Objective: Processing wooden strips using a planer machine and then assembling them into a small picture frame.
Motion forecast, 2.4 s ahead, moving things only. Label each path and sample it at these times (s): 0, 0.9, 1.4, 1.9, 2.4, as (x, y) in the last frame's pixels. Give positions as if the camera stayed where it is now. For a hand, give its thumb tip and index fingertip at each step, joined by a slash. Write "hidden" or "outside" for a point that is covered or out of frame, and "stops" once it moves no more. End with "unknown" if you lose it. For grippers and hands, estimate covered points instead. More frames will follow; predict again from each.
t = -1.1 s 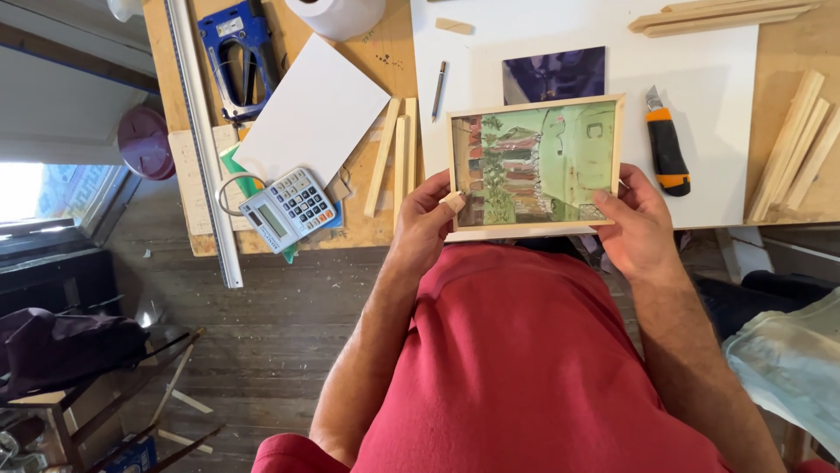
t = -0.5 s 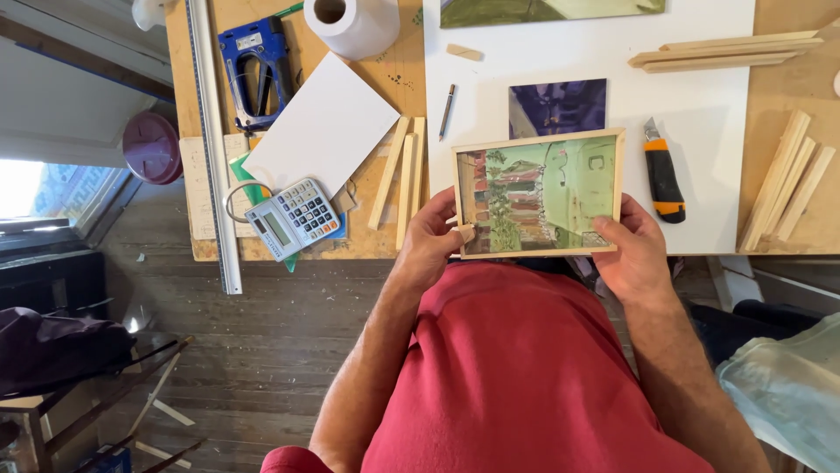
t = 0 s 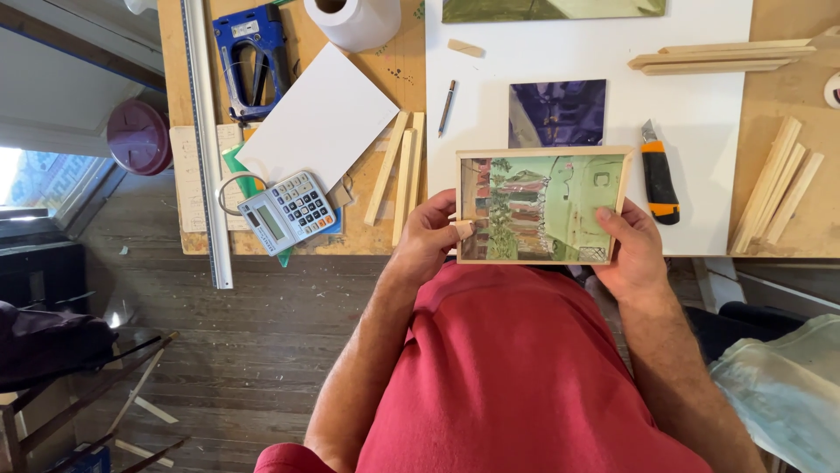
small wooden frame with picture: (542, 206) (529, 202) (528, 195) (529, 181) (527, 187)
left hand: (475, 230)/(477, 194) (469, 223)/(469, 188) (470, 215)/(469, 178) (467, 202)/(468, 168) (467, 207)/(473, 170)
right hand: (594, 206)/(595, 187) (576, 205)/(581, 180) (576, 197)/(579, 174) (576, 187)/(578, 162) (582, 192)/(574, 166)

